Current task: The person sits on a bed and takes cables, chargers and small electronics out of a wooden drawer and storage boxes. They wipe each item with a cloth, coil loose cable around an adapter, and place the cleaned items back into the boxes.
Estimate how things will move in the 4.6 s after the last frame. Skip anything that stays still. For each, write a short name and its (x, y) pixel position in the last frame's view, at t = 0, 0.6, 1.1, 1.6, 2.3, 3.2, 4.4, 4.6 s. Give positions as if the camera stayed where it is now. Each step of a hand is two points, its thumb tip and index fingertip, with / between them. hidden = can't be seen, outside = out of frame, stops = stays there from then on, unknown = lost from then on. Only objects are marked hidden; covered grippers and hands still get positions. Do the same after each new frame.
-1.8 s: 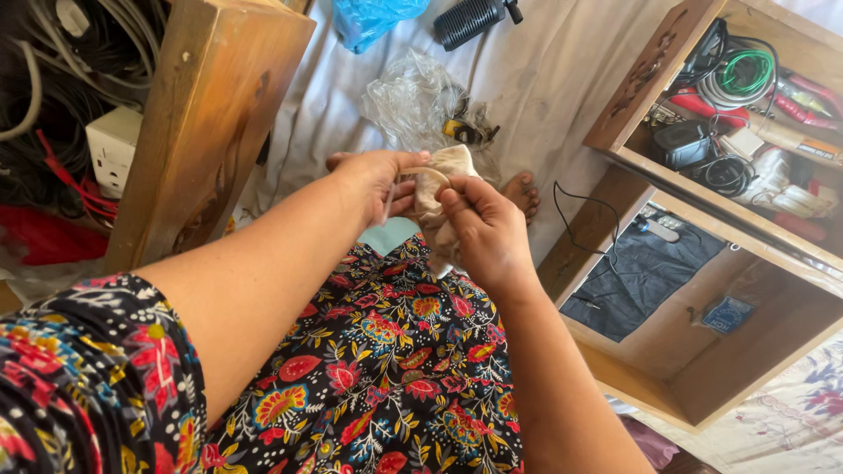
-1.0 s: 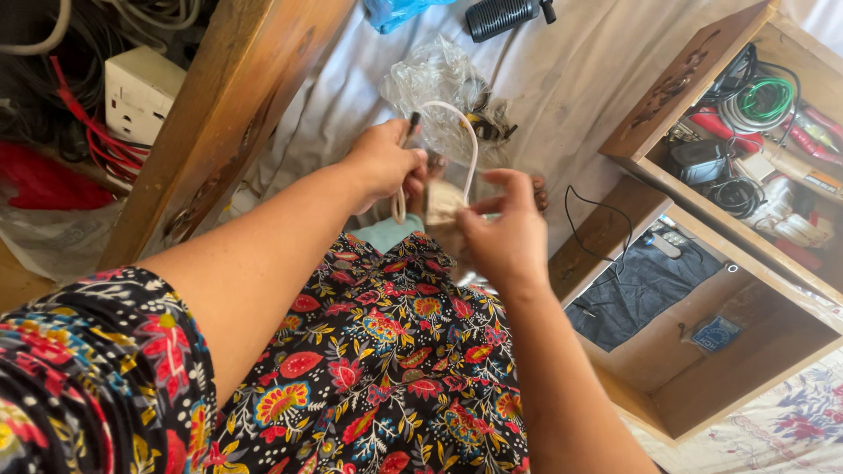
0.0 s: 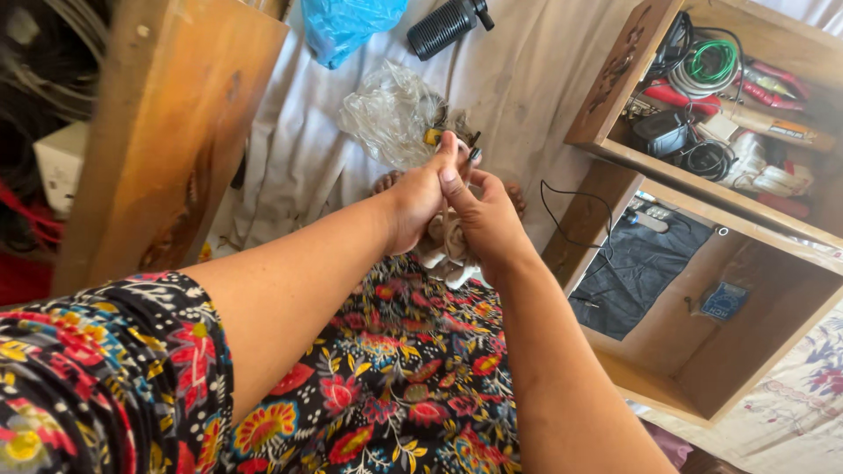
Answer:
beige wiping cloth: (447, 242) (462, 213) (459, 210) (458, 198) (449, 203) (447, 211) (446, 220) (450, 226)
off-white cable with black tip: (464, 155) (474, 156) (469, 164) (473, 144) (456, 156) (431, 157) hidden hidden
clear plastic bag of small parts: (398, 116) (398, 116) (398, 116) (398, 116) (384, 116) (393, 131) (399, 151) (400, 152)
left hand: (446, 137)/(479, 162) (428, 138)/(415, 148) (428, 142)/(422, 139) (428, 118)/(433, 121) (397, 141)/(407, 129) (425, 116)/(406, 122) (387, 132)/(309, 81) (375, 113)/(323, 99)
right hand: (450, 170)/(453, 173) (469, 182)/(472, 185) (465, 180)/(467, 185) (463, 164)/(463, 163) (451, 175)/(450, 176) (445, 172)/(447, 179) (433, 179)/(456, 177) (435, 195)/(448, 199)

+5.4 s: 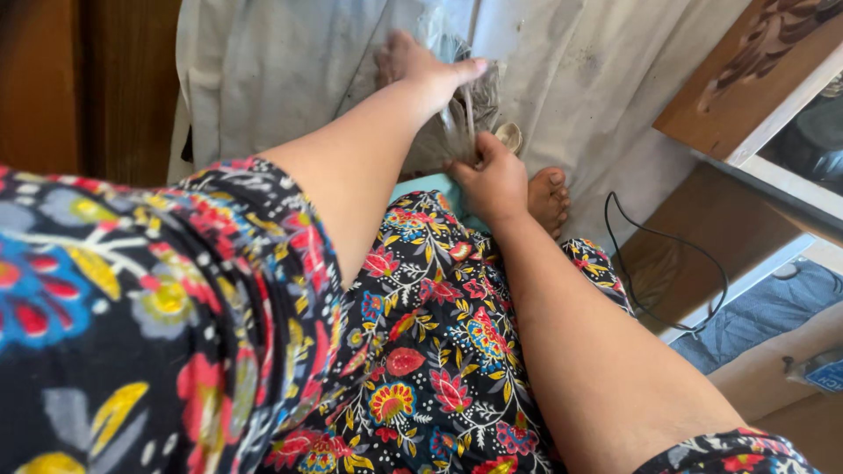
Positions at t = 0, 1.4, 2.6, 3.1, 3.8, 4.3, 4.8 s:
beige wiping cloth: hidden hidden (533, 187) hidden hidden outside outside
off-white cable with black tip: (469, 118) hidden (565, 158) (800, 466) hidden hidden hidden
clear plastic bag of small parts: (464, 90) (497, 110) (498, 119) (597, 324) hidden hidden hidden
left hand: (478, 68)/(422, 51) (495, 149)/(488, 125) (506, 79)/(505, 65) (666, 255)/(680, 231) unknown
right hand: (447, 166)/(470, 157) (480, 136)/(504, 113) (542, 116)/(535, 119) (765, 165)/(635, 139) outside unknown

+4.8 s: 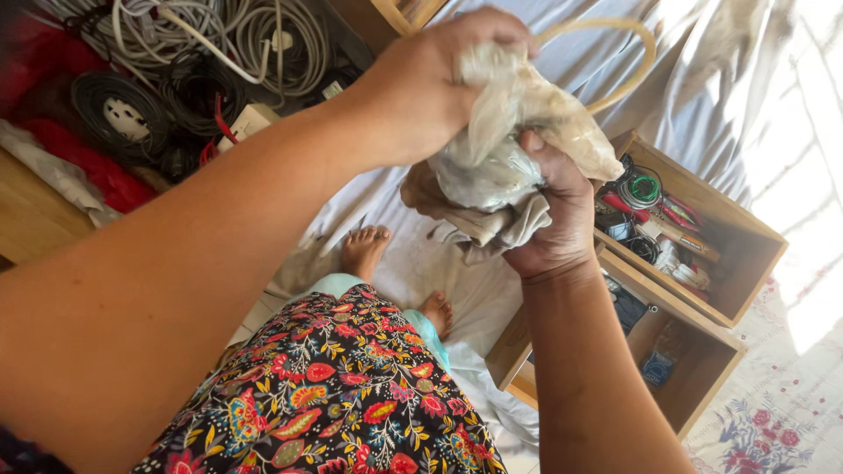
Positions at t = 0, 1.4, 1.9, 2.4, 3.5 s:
beige wiping cloth: (477, 221) (471, 182) (450, 191) (428, 200) (394, 208)
off-white cable with black tip: (643, 46) (519, 132) (348, 196) (347, 224) (363, 214)
clear plastic bag of small parts: (514, 125) (415, 127) (403, 104) (429, 120) (353, 85)
left hand: (496, 104)/(539, 46) (424, 112)/(442, 129) (408, 112)/(432, 138) (430, 183)/(448, 171) (380, 100)/(393, 86)
right hand: (531, 144)/(500, 112) (479, 101)/(484, 74) (395, 186)/(389, 165) (435, 155)/(453, 99) (384, 124)/(382, 121)

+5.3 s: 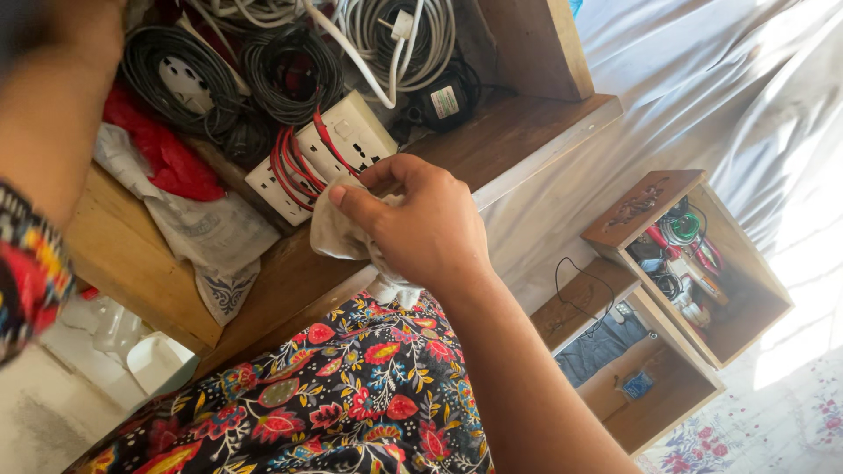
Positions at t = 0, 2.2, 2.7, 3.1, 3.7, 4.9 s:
beige wiping cloth: (356, 237) (357, 246) (457, 278) (681, 324) (719, 421) (678, 403)
right hand: (337, 192)/(370, 189) (353, 211)/(376, 202) (495, 224)/(474, 216) (757, 300)/(701, 264) (773, 472)/(738, 445) (694, 397)/(688, 378)

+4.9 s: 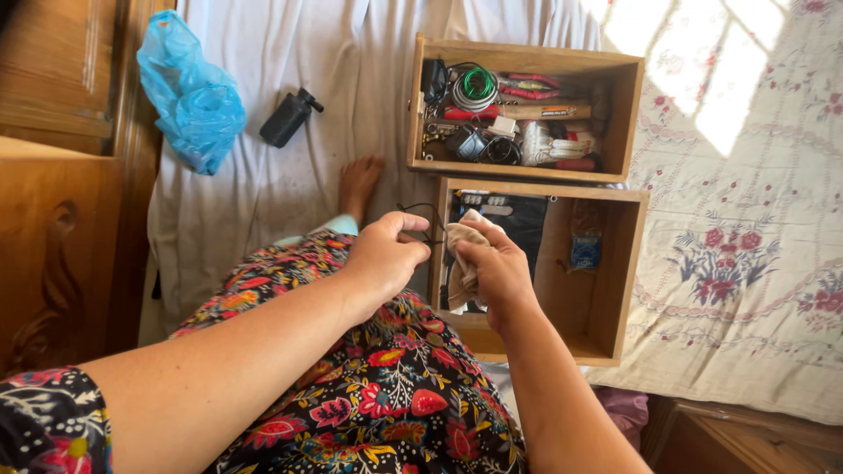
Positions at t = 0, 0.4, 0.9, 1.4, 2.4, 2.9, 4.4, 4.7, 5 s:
beige wiping cloth: (466, 257) (456, 224) (453, 221) (460, 246) hidden hidden hidden hidden hidden
black power adapter with cord: (465, 144) (465, 144) (465, 165) (465, 191) hidden hidden hidden hidden hidden
left hand: (425, 252)/(425, 226) (424, 217)/(423, 195) (428, 202)/(430, 187) (444, 204)/(430, 181) unknown
right hand: (465, 241)/(467, 221) (456, 183)/(459, 193) (456, 187)/(469, 193) (471, 212)/(476, 210) unknown

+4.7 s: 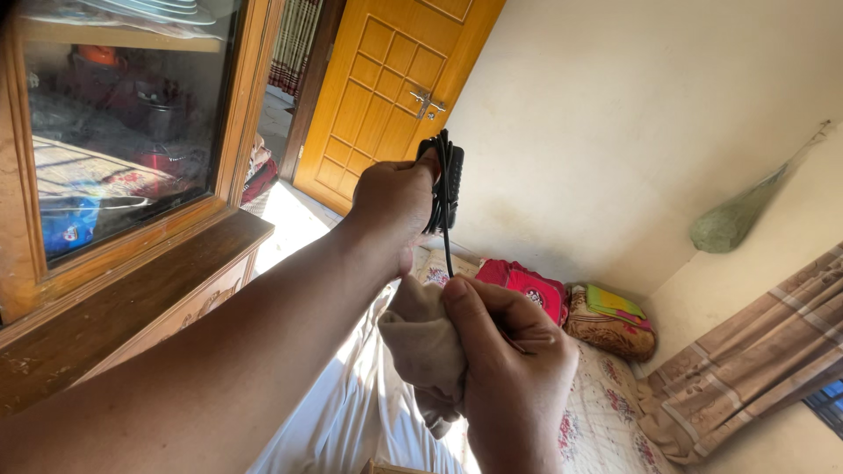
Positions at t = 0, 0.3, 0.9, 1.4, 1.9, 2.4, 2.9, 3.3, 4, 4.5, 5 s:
beige wiping cloth: (424, 345) (447, 372) (505, 317) (486, 232) (506, 226) (446, 291) (360, 422) outside outside outside outside
black power adapter with cord: (441, 184) (472, 236) (481, 251) (456, 232) (473, 227) (456, 217) outside outside outside outside outside
left hand: (436, 155)/(447, 183) (470, 196)/(484, 215) (486, 228)/(488, 263) (473, 195)/(486, 218) (476, 201)/(486, 210) (459, 221)/(452, 229) outside outside outside outside outside
right hand: (464, 296)/(458, 294) (465, 302)/(449, 316) (508, 259)/(503, 248) (498, 205)/(494, 185) (521, 205)/(493, 195) (472, 262)/(473, 281) (387, 354)/(359, 364) (309, 447)/(293, 467) outside outside outside

